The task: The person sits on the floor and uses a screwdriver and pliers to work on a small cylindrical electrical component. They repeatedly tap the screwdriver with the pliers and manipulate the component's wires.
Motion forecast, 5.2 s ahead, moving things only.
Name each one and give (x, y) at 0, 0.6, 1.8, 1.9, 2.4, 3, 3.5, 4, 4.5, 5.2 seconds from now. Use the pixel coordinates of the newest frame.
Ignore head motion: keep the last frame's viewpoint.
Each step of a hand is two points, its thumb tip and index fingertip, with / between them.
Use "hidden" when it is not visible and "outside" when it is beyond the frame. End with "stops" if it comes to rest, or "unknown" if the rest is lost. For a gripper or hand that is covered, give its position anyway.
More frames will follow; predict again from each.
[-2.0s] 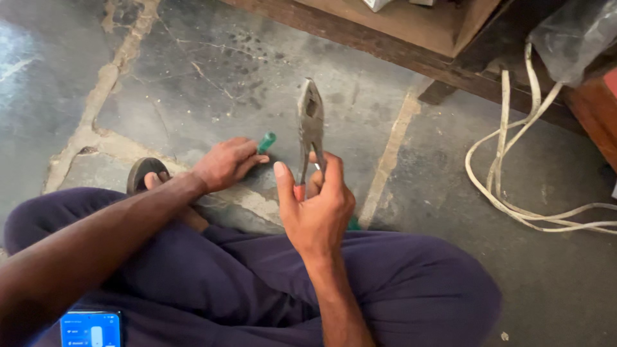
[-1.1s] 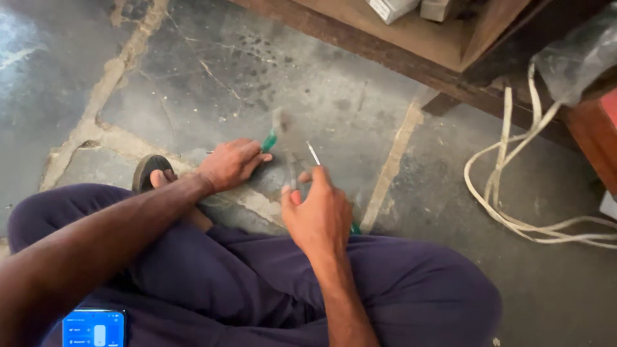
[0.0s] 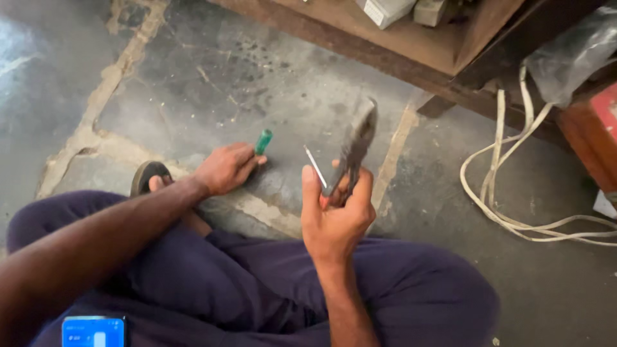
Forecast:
metal pliers with one red grip: (355, 154) (361, 167) (283, 157) (348, 158) (315, 143) (317, 147) (314, 144) (312, 146) (307, 145) (284, 156)
small green screwdriver with yellow sleeve: (259, 151) (260, 153) (256, 160) (258, 160) (250, 130) (254, 131) (247, 143) (256, 141) (249, 145) (258, 149)
left hand: (262, 159)/(258, 155) (262, 165)/(254, 161) (260, 169)/(252, 165) (260, 169)/(252, 166) (254, 140)/(251, 142) (256, 140)/(255, 144) (248, 157)/(246, 147) (253, 154)/(246, 146) (250, 156)/(244, 149) (259, 159)/(253, 147)
right hand: (309, 166)/(337, 162) (310, 176)/(331, 171) (283, 184)/(301, 170) (306, 176)/(327, 167) (295, 176)/(313, 166) (291, 173)/(313, 168) (291, 172)/(311, 166) (286, 174)/(307, 166) (283, 173)/(305, 165) (266, 178)/(295, 159)

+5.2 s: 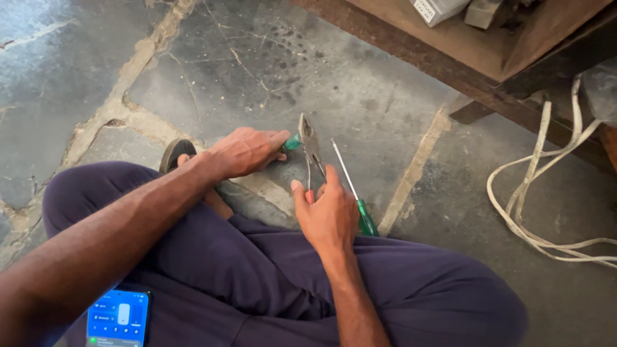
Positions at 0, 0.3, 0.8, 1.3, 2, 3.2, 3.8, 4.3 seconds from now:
metal pliers with one red grip: (312, 159) (450, 227) (344, 161) (315, 179) (333, 187) (328, 196) (335, 193) (326, 176)
small green screwdriver with yellow sleeve: (284, 147) (282, 146) (278, 146) (281, 157) (273, 161) (270, 162) (269, 156) (285, 152)
left hand: (285, 158)/(280, 145) (283, 157)/(278, 145) (279, 155)/(275, 143) (281, 162)/(280, 148) (277, 167)/(269, 156) (272, 167)/(265, 155) (271, 159)/(264, 149) (287, 155)/(280, 146)
right hand: (292, 180)/(323, 162) (363, 182)/(388, 175) (315, 176)/(338, 172) (295, 187)/(320, 177) (308, 189)/(336, 184) (302, 198)/(326, 190) (305, 195)/(330, 189) (303, 187)/(329, 181)

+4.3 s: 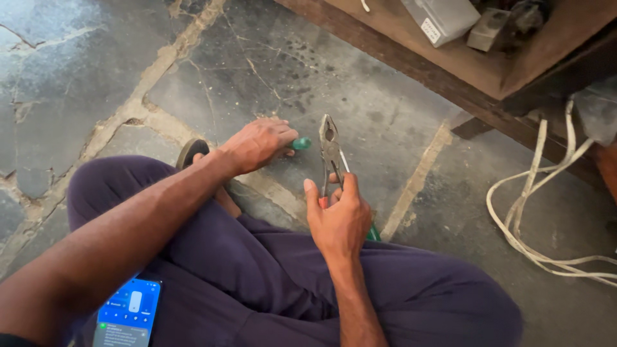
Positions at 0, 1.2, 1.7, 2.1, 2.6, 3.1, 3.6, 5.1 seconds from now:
metal pliers with one red grip: (331, 161) (319, 171) (314, 173) (310, 174) (305, 175) (307, 202) stops
small green screwdriver with yellow sleeve: (293, 146) (291, 137) (288, 145) (285, 153) (280, 165) (280, 165) (300, 137) (260, 217)
small cylindrical metal component with protruding pins: hidden hidden hidden hidden hidden (276, 157) (281, 146) (285, 117)
left hand: (293, 154)/(287, 145) (291, 141)/(281, 139) (291, 134)/(288, 121) (286, 144)/(286, 109) (266, 143)/(293, 127) (271, 154)/(285, 138) (273, 160)/(284, 133) (287, 109)/(290, 110)
right hand: (307, 182)/(331, 178) (300, 197)/(326, 183) unknown

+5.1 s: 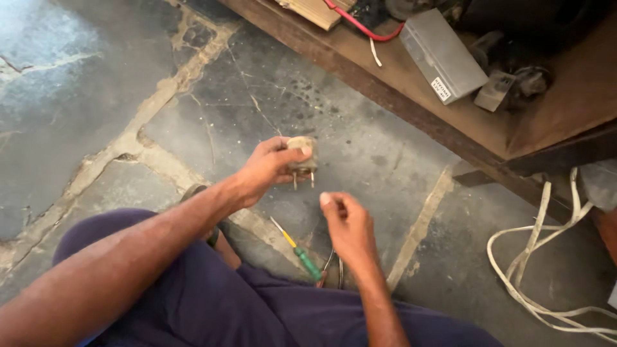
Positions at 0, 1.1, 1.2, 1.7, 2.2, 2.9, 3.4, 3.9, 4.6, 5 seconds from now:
metal pliers with one red grip: (337, 253) (337, 253) (337, 253) (337, 253) (337, 253) (337, 253) (293, 239) (272, 206) (245, 207) (245, 203)
small cylindrical metal component with protruding pins: (302, 154) (310, 162) (309, 161) (314, 165) (311, 166) (294, 144) (271, 127) (265, 121) stops
left hand: (306, 148)/(306, 146) (319, 162)/(315, 155) (319, 163)/(314, 154) (321, 176)/(320, 157) (325, 180)/(314, 161) (308, 143)/(299, 140) (267, 106)/(275, 110) (270, 104)/(275, 105) (270, 105)/(276, 108) (271, 105)/(278, 110)
right hand: (326, 198)/(327, 198) (335, 193)/(322, 195) (334, 193)/(320, 193) (324, 201)/(314, 203) (329, 199)/(332, 196) (335, 204)/(349, 218) (297, 262)/(313, 227) (290, 242)/(280, 206) (269, 240)/(259, 208) (277, 230)/(258, 212)

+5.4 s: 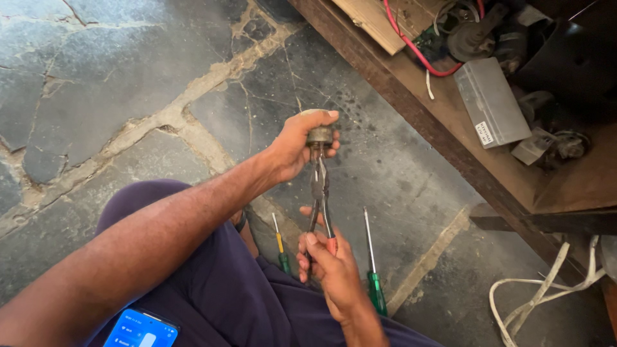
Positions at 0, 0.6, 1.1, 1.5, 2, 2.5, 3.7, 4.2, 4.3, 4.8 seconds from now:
metal pliers with one red grip: (319, 200) (348, 208) (376, 213) (376, 225) (361, 227) (358, 225) (375, 223) (375, 222) (377, 221) (360, 224)
small cylindrical metal component with protruding pins: (319, 131) (330, 138) (341, 150) (345, 153) (333, 150) (333, 143) (346, 145) (347, 150) (348, 145) (341, 151)
left hand: (333, 115)/(333, 121) (332, 127)/(341, 125) (355, 147)/(349, 155) (342, 145)/(358, 140) (348, 141)/(352, 136) (352, 143)/(348, 135) (351, 151)/(356, 130) (343, 152)/(356, 129) (350, 152)/(354, 122) (345, 151)/(349, 129)
right hand: (307, 235)/(304, 211) (345, 245)/(357, 220) (371, 254)/(390, 218) (371, 256)/(390, 219) (357, 261)/(373, 221) (357, 263)/(372, 220) (368, 263)/(388, 219) (369, 263)/(388, 219) (370, 261)/(389, 218) (355, 260)/(372, 221)

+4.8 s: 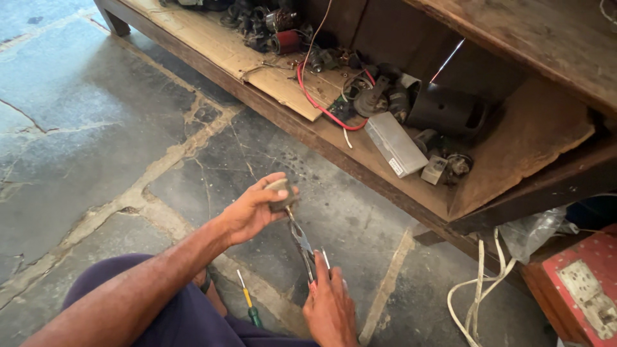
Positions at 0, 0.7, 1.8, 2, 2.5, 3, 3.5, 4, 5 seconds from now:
metal pliers with one red grip: (305, 251) (296, 256) (305, 249) (306, 248) (298, 253) (300, 252) (307, 249) (305, 251) (317, 249)
small cylindrical metal component with protruding pins: (280, 195) (277, 198) (273, 192) (277, 194) (270, 193) (275, 190) (276, 193) (259, 195) (259, 192)
left hand: (281, 193)/(284, 176) (278, 192)/(287, 189) (284, 190)/(286, 187) (282, 189)/(289, 185) (284, 189)/(286, 187) (283, 191)/(287, 181) (283, 192)/(288, 188) (275, 176)/(272, 187) (261, 170)/(264, 181)
right hand: (312, 287)/(319, 249) (301, 288)/(308, 255) (311, 281)/(320, 248) (310, 279)/(320, 248) (306, 286)/(312, 248) (307, 286)/(314, 250) (312, 282)/(321, 246) (318, 281)/(322, 243) (311, 278)/(308, 259)

